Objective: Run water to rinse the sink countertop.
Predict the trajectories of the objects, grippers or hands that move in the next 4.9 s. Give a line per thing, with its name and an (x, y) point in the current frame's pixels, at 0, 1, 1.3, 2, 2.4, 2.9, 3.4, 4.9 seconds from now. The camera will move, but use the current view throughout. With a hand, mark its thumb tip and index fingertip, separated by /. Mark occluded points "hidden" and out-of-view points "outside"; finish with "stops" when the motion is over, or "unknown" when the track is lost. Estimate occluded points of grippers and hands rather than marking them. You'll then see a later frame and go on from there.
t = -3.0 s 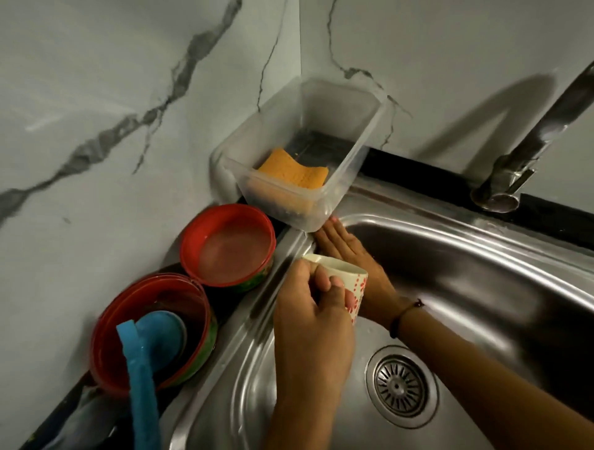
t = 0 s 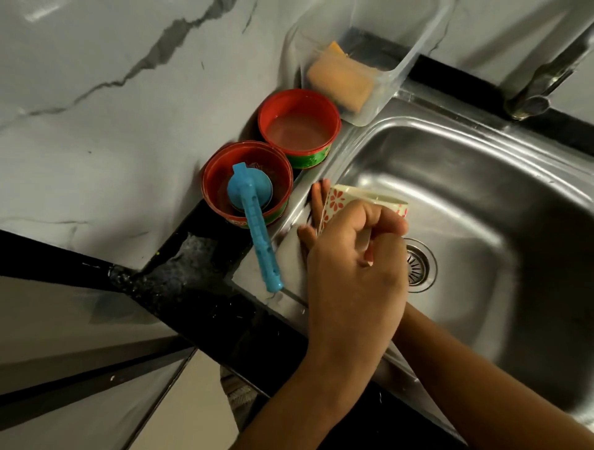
cream mug with red flower pattern: (357, 212) (408, 323) (375, 318) (465, 256) (460, 214) (465, 195) (476, 211) (467, 201)
chrome faucet lever handle: (546, 91) (546, 91) (546, 91) (546, 91) (546, 91) (517, 95) (511, 97) (512, 97)
left hand: (398, 238)/(421, 237) (477, 283)/(476, 294) (435, 308)/(445, 316) (473, 218)/(476, 218) (450, 199)/(448, 194) (458, 186)/(450, 176) (470, 199)/(461, 190) (458, 190)/(462, 191)

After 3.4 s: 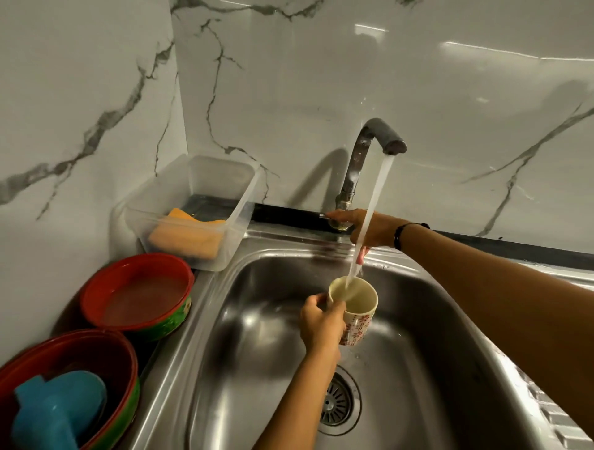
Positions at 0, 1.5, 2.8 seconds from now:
cream mug with red flower pattern: (353, 310) (342, 304) (342, 302)
left hand: (343, 301)/(333, 295) (330, 296)/(334, 297) (330, 298)/(332, 298)
right hand: (350, 247)/(329, 215) (343, 236)/(324, 213) (341, 231)/(326, 213)

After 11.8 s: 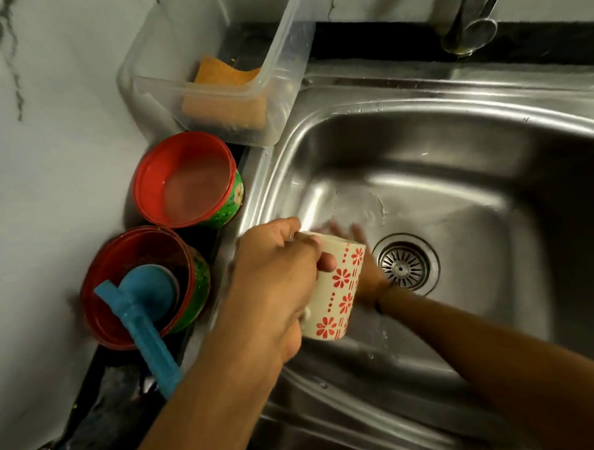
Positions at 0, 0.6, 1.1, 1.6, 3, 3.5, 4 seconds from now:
cream mug with red flower pattern: (332, 286) (396, 229) (433, 174) (447, 171) (449, 175) stops
chrome faucet lever handle: (484, 17) (484, 17) (472, 8) (436, 37) stops
left hand: (313, 243)/(300, 210) (369, 220)/(373, 218) (413, 158)/(412, 143) (432, 158)/(418, 141) stops
right hand: (321, 262)/(321, 224) (413, 229)/(405, 201) (476, 91)/outside (465, 83)/(439, 26) (447, 80)/(450, 32) (447, 93)/(448, 29) (444, 83)/(446, 33)

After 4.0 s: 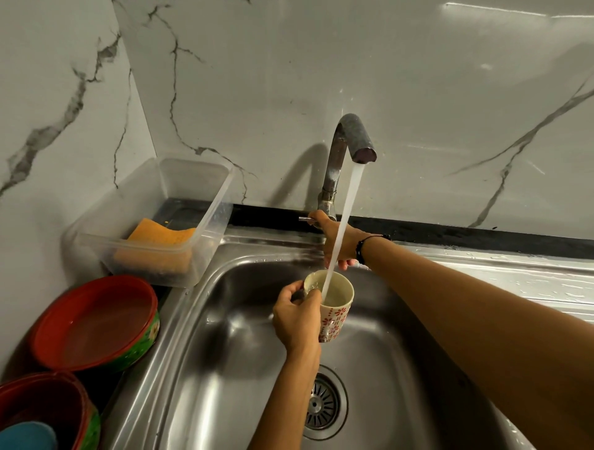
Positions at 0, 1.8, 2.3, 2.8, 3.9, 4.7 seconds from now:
cream mug with red flower pattern: (330, 304) (336, 324) (293, 329) (269, 359) (268, 406) (315, 387)
chrome faucet lever handle: (308, 219) (328, 212) stops
left hand: (317, 290)/(306, 279) (316, 298)/(307, 290) (274, 302)/(263, 295) (263, 327)/(256, 320) (265, 367)/(260, 370) (322, 347)/(320, 346)
right hand: (315, 246)/(312, 219) (360, 285)/(331, 298) unknown

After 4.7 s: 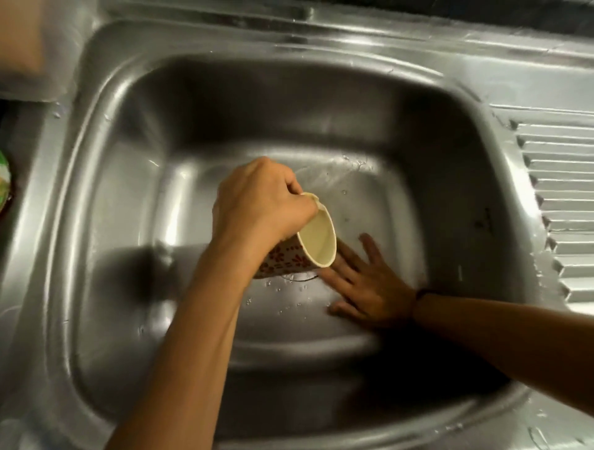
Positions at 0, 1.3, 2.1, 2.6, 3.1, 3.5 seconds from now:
cream mug with red flower pattern: (297, 241) (218, 211) (232, 222) (254, 224) (242, 219) (252, 226)
left hand: (307, 193)/(304, 191) (212, 169)/(207, 170) (238, 180)/(232, 180) (262, 177)/(253, 175) (243, 182)/(238, 180) (255, 182)/(254, 180)
right hand: (323, 290)/(316, 251) (302, 203)/(312, 170) (332, 254)/(317, 220) (205, 340)/(190, 320) (319, 189)/(323, 156) (248, 216)/(262, 188)

